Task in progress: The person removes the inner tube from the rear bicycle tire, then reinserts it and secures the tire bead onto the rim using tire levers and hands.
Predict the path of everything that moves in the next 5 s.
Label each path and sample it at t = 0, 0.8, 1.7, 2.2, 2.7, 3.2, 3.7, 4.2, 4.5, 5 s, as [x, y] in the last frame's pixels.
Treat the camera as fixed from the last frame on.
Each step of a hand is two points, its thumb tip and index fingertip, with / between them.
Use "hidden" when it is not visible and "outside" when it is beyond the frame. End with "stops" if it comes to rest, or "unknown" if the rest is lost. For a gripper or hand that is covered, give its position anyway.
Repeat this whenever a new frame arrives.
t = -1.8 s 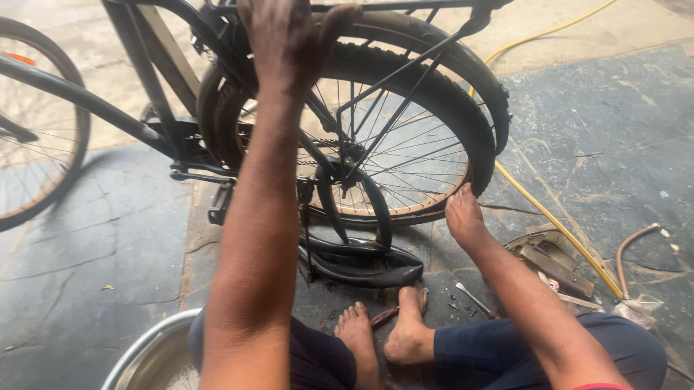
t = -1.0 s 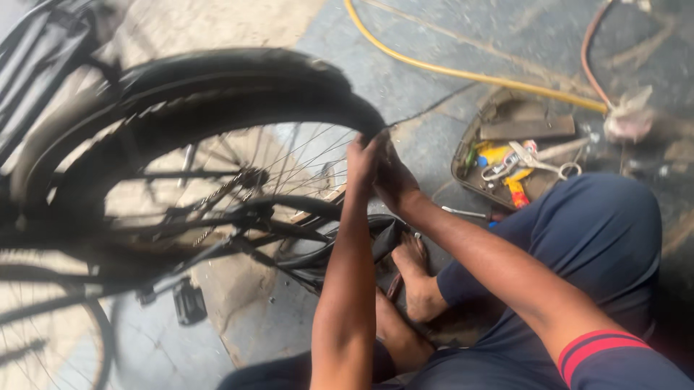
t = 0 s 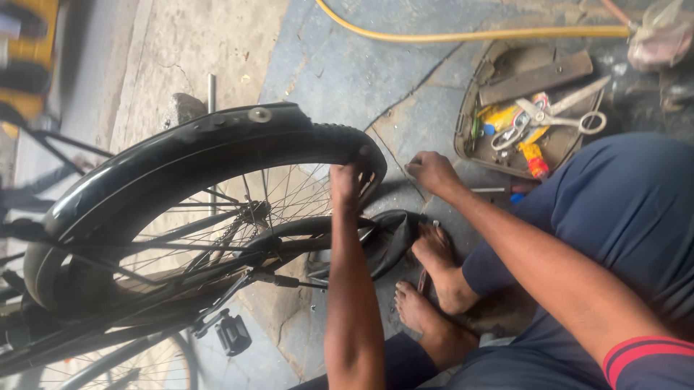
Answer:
black bicycle with rear wheel and tire: [201, 222] [201, 224] [228, 207] [229, 206] [228, 206] [228, 209] [232, 204] [234, 210] [236, 193] [211, 215]
metal scissors: [547, 118] [547, 118] [547, 118] [547, 118] [547, 118] [547, 118] [547, 118] [547, 118] [547, 118] [516, 125]
left hand: [365, 150]/[365, 147] [359, 151]/[359, 151] [318, 172]/[318, 160] [330, 165]/[322, 155] [330, 163]/[325, 153] [330, 163]/[328, 156] [336, 155]/[337, 150] stops
right hand: [408, 166]/[414, 166] [389, 180]/[396, 170] [365, 153]/[351, 143] [369, 152]/[353, 144] [372, 152]/[354, 144] [372, 152]/[356, 144] [372, 151]/[356, 141] [369, 157]/[354, 144] [446, 138]/[450, 135] [509, 121]/[511, 108]

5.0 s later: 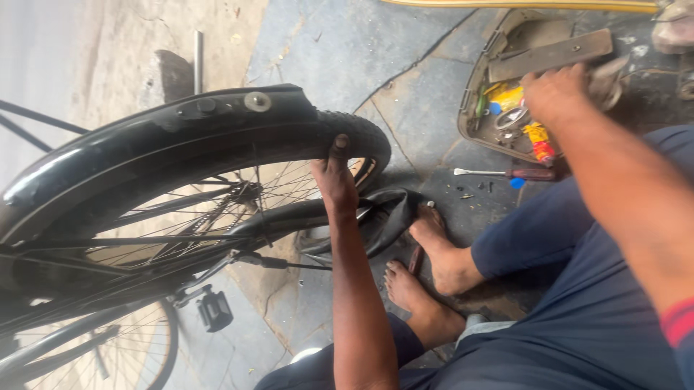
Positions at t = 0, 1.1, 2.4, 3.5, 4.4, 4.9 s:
black bicycle with rear wheel and tire: [195, 206] [191, 216] [191, 211] [182, 224] [241, 133] [225, 127]
metal scissors: [542, 103] [409, 125] [395, 122] [330, 134] [398, 5] hidden
left hand: [340, 138]/[341, 129] [335, 139]/[341, 132] [339, 136]/[349, 130] [334, 134]/[345, 131] [303, 134]/[287, 127] [275, 171]/[261, 160]
right hand: [532, 96]/[536, 81] [398, 129]/[412, 129] [395, 125]/[399, 114] [382, 120]/[399, 116] [371, 56]/[381, 52] [352, 35]/[351, 17]

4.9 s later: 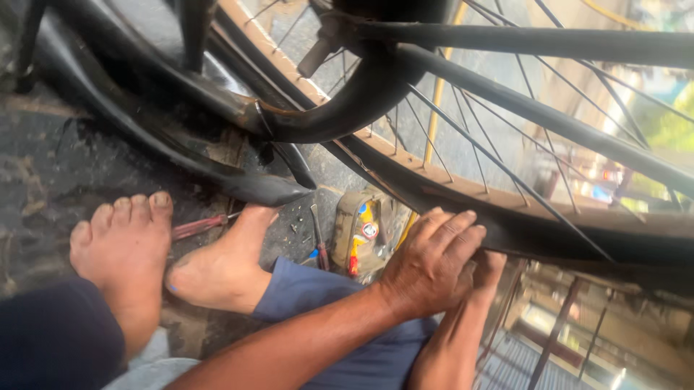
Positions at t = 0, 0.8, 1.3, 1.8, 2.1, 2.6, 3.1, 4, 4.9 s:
black bicycle with rear wheel and tire: [466, 92] [477, 94] [476, 85] [476, 89] [478, 88] [474, 81] [472, 84] [472, 79] [470, 86]
metal scissors: hidden hidden [467, 273] [467, 273] [468, 274] [471, 271] [479, 274] [481, 275] [471, 278]
left hand: [484, 260]/[485, 230] [484, 271]/[503, 239] [505, 237]/[492, 226] [503, 231]/[497, 225] [512, 236]/[502, 229] [510, 228]/[504, 223] [497, 238]/[504, 232] [481, 236]/[516, 226] [503, 237]/[504, 227]
right hand: [486, 234]/[482, 219] [508, 258]/[503, 235] [516, 258]/[496, 252] [516, 257]/[503, 248] [519, 257]/[504, 247] [521, 252]/[511, 240] [524, 254]/[513, 246] [528, 254]/[518, 243] [523, 259]/[509, 246]

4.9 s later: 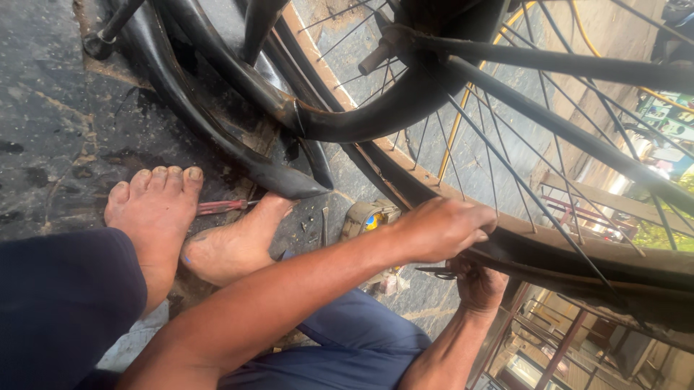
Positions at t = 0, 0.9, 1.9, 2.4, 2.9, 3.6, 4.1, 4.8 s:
black bicycle with rear wheel and tire: [479, 100] [492, 97] [488, 104] [519, 95] hidden outside outside outside
black rubber inner tube: [249, 117] [249, 117] [249, 117] [249, 117] [249, 117] [249, 117] [189, 77] [475, 226]
metal scissors: [440, 272] [445, 270] hidden hidden [503, 258] [385, 259] hidden hidden
left hand: [484, 238]/[486, 230] [494, 234]/[475, 231] [477, 251]/[485, 241] [488, 272]/[491, 238] [472, 235]/[477, 195] [432, 246]/[455, 205] [161, 108]/[127, 110] outside/[441, 363]
right hand: [488, 259]/[476, 247] [484, 253]/[479, 239] [479, 259]/[471, 244] [487, 257]/[481, 233] [469, 223]/[458, 222] [361, 238]/[366, 228] [333, 223]/[337, 208] [454, 303]/[452, 292]

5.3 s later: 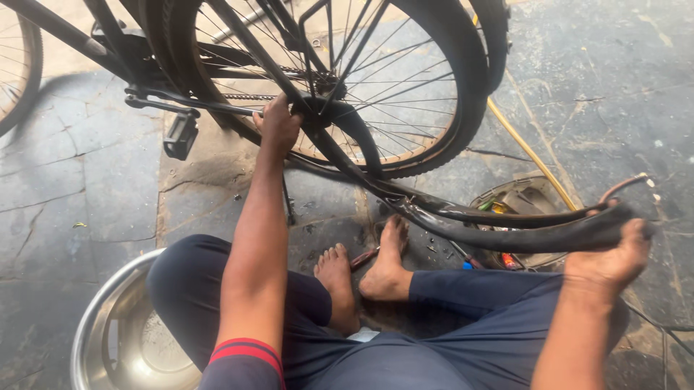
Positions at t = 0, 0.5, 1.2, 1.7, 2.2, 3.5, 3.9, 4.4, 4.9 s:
black bicycle with rear wheel and tire: [320, 76] [320, 76] [320, 76] [320, 76] [320, 76] [356, 98] [348, 99] [363, 97] [372, 105]
black rubber inner tube: [434, 211] [434, 171] [411, 159] [403, 154] [385, 159] [390, 138] [390, 146] [406, 147] [409, 158]
left hand: [298, 114]/[297, 99] [222, 76]/[226, 65] [234, 82]/[237, 49] [195, 76]/[203, 67] [161, 88]/[158, 91] [411, 167]/[413, 169] [413, 166]/[413, 165] [441, 151]/[455, 166] [454, 159]/[463, 156]
right hand: [639, 221]/[636, 208] [660, 236]/[642, 206] [544, 164]/[538, 159] [401, 216]/[410, 190] [471, 186]/[477, 181] [441, 131]/[448, 132] [437, 145]/[431, 136] [434, 161]/[427, 144] [428, 166]/[428, 158]

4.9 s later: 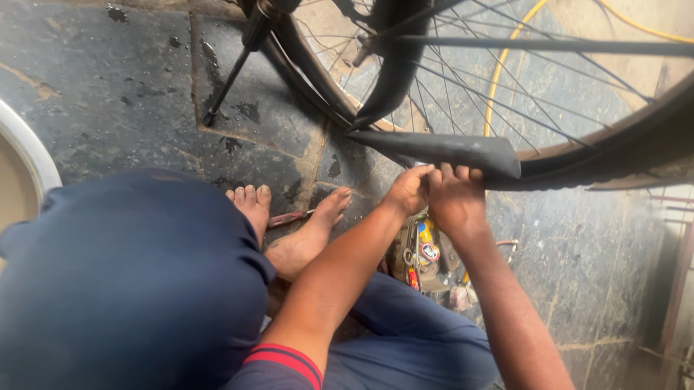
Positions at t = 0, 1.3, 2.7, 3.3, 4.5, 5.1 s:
black bicycle with rear wheel and tire: [445, 65] [441, 51] [470, 36] outside outside outside
black rubber inner tube: [407, 144] [398, 136] [401, 146] [394, 135] [374, 119] [364, 115]
left hand: [432, 164]/[440, 167] [416, 162]/[423, 166] [377, 167]/[387, 127] [444, 247]/[449, 238] [421, 137]/[418, 127] [415, 132]/[410, 122]
right hand: [432, 186]/[436, 175] [441, 154]/[446, 139] [443, 250]/[443, 251] [445, 238]/[447, 221] [428, 270]/[430, 256] [429, 271]/[429, 257]

